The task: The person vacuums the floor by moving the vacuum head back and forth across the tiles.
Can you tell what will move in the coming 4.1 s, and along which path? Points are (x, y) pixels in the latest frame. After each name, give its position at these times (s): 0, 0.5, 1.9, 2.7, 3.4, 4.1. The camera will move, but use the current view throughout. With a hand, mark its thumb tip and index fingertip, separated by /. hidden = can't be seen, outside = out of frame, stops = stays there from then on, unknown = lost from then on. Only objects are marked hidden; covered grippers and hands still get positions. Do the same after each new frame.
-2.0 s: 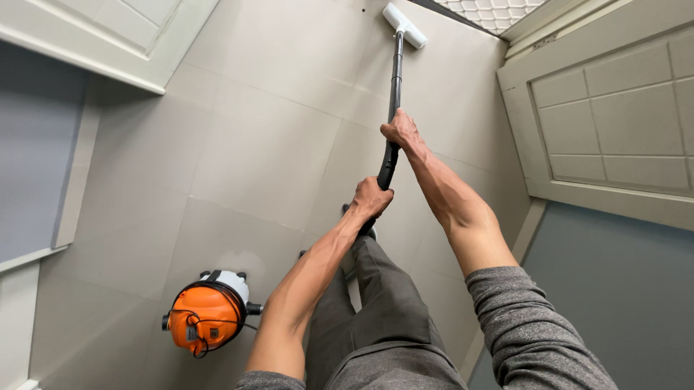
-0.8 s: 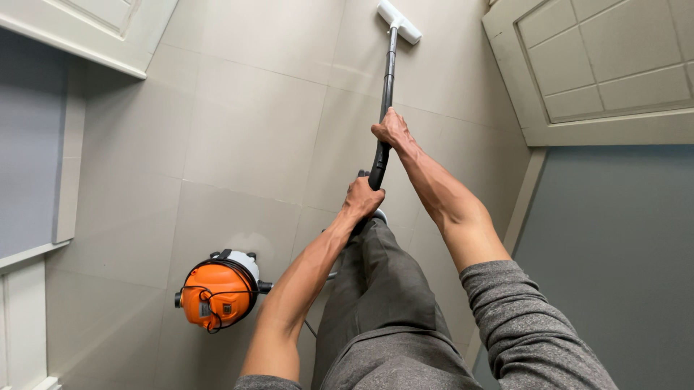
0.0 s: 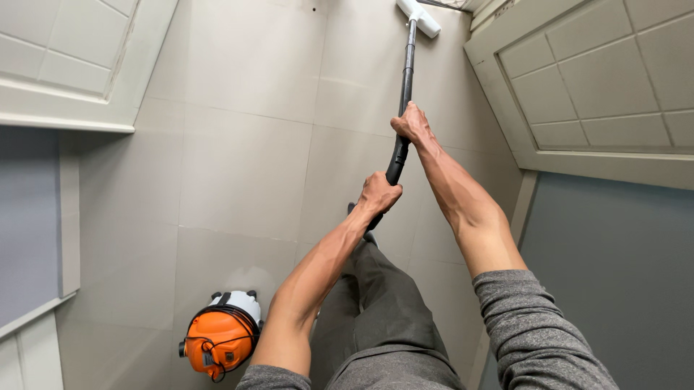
black vacuum wand with white floor head: (404, 97) (400, 120) (423, 83) (362, 64) (379, 20) outside
left hand: (394, 186)/(390, 190) (380, 208)/(376, 211) (371, 157)/(368, 160) (285, 118)/(280, 120) (298, 61)/(289, 63) (284, 13)/(277, 12)
right hand: (398, 120)/(407, 114) (391, 138)/(401, 133) (396, 102)/(403, 107) (340, 80)/(348, 88) (352, 38)/(363, 47) (350, 7)/(367, 22)

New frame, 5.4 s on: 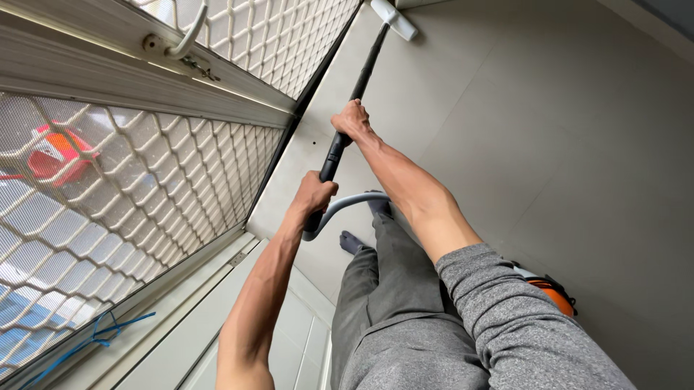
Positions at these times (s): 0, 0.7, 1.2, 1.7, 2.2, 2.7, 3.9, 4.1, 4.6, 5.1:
black vacuum wand with white floor head: (357, 95) (402, 163) (443, 142) (501, 114) (494, 106) (480, 91) (495, 98) (496, 115) (504, 147) (526, 92)
left hand: (332, 187)/(328, 192) (394, 250)/(393, 254) (457, 229)/(453, 235) (538, 199)/(535, 206) (534, 192)/(530, 197) (526, 173)/(524, 176) (527, 175)/(524, 181) (526, 199)/(524, 205) (530, 236)/(530, 242) (568, 178)/(566, 183)
right hand: (336, 118)/(356, 108) (395, 180)/(409, 155) (436, 157)/(441, 140) (493, 129)/(493, 117) (473, 123)/(479, 112) (456, 107)/(468, 81) (473, 104)/(481, 80) (475, 125)/(482, 101) (483, 152)/(490, 131) (504, 105)/(510, 82)

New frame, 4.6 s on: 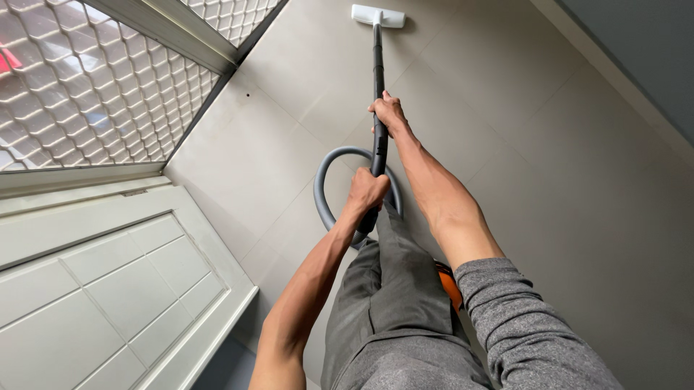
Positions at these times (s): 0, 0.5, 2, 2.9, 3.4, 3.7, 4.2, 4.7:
black vacuum wand with white floor head: (380, 95) (406, 44) (406, 111) (446, 44) (437, 88) (447, 119) (462, 106) (487, 39)
left hand: (379, 181)/(379, 187) (420, 125)/(418, 131) (409, 200)/(409, 207) (468, 125)/(465, 131) (456, 165)/(450, 171) (466, 189)/(456, 192) (479, 175)/(471, 183) (510, 109)/(502, 118)
right hand: (372, 107)/(388, 93) (397, 63)/(413, 47) (393, 125)/(410, 105) (434, 60)/(437, 50) (420, 101)/(424, 93) (430, 124)/(434, 119) (446, 120)/(449, 115) (470, 60)/(478, 45)

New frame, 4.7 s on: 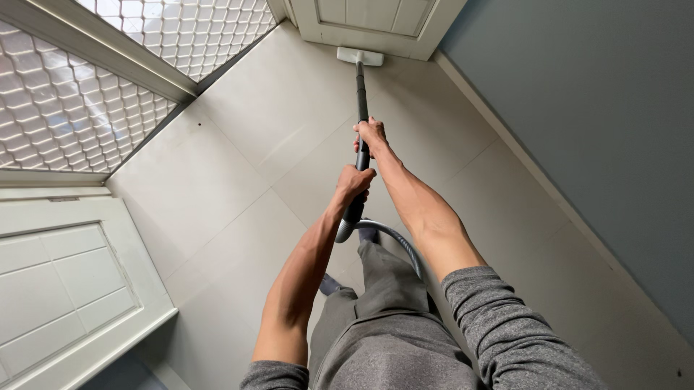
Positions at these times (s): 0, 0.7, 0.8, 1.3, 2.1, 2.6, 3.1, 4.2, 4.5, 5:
black vacuum wand with white floor head: (363, 115) (361, 152) (360, 165) (361, 183) (397, 123) (394, 161) (387, 197) (436, 136) (434, 149) (415, 200)
left hand: (372, 174)/(366, 181) (371, 212)/(365, 219) (367, 225)/(361, 232) (367, 245)/(361, 251) (405, 184)/(399, 191) (399, 221)/(392, 228) (388, 261)/(384, 267) (446, 196)/(439, 203) (440, 212)/(434, 219) (413, 263)/(405, 269)
right hand: (357, 128)/(370, 116) (355, 160)/(360, 156) (353, 172)/(357, 168) (354, 190)/(359, 186) (387, 137)/(395, 126) (383, 167)/(387, 164) (376, 204)/(382, 195) (425, 148)/(436, 135) (421, 159)/(422, 154) (403, 208)/(417, 194)

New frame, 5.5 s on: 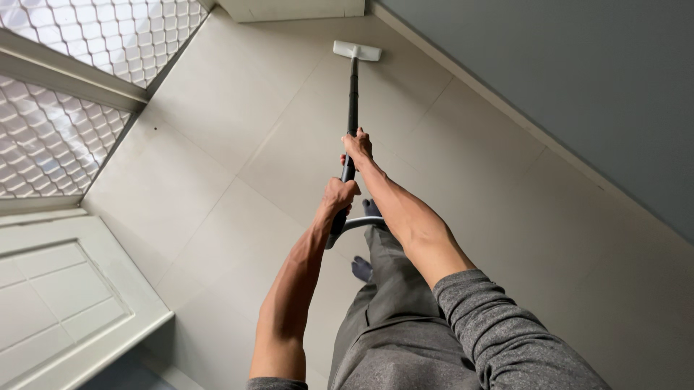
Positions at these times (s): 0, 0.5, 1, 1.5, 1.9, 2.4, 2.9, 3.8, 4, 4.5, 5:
black vacuum wand with white floor head: (352, 126) (360, 83) (338, 101) (309, 128) (311, 114) (322, 70) (314, 68) (269, 97) (283, 87) (317, 68) (306, 81)
left hand: (356, 189)/(349, 198) (357, 142)/(352, 148) (323, 160)/(316, 165) (282, 184)/(274, 189) (281, 166)/(275, 175) (295, 119)/(288, 128) (287, 121)/(281, 128) (237, 146)/(227, 152) (251, 138)/(244, 143) (288, 127)/(282, 132) (272, 147)/(266, 153)
right hand: (345, 139)/(361, 126) (352, 97)/(368, 88) (329, 112)/(347, 106) (301, 137)/(323, 131) (303, 122)/(325, 119) (314, 79)/(337, 80) (305, 81)/(329, 79) (262, 105)/(285, 105) (275, 97)/(301, 97) (309, 80)/(333, 79) (299, 91)/(323, 90)

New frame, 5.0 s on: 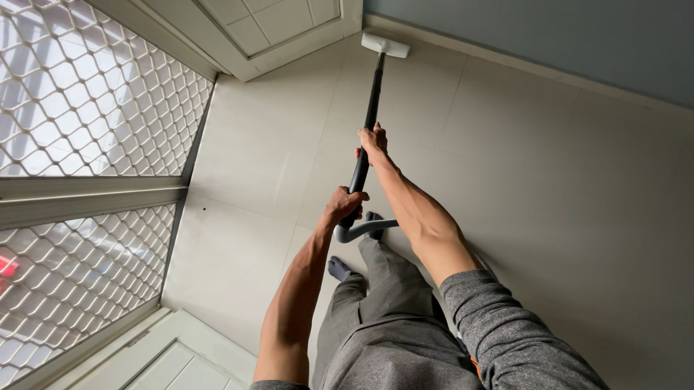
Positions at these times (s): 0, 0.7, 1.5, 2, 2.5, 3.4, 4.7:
black vacuum wand with white floor head: (370, 121) (343, 182) (394, 122) (402, 121) (382, 182) (418, 161) (396, 196)
left hand: (366, 197)/(359, 204) (332, 258)/(327, 262) (390, 192)/(382, 201) (406, 179)/(398, 184) (377, 260)/(366, 260) (412, 229)/(406, 234) (397, 248)/(382, 257)
right hand: (362, 132)/(379, 122) (336, 192)/(354, 178) (385, 131)/(399, 122) (392, 132)/(407, 121) (373, 188)/(389, 175) (411, 174)/(423, 161) (385, 212)/(402, 188)

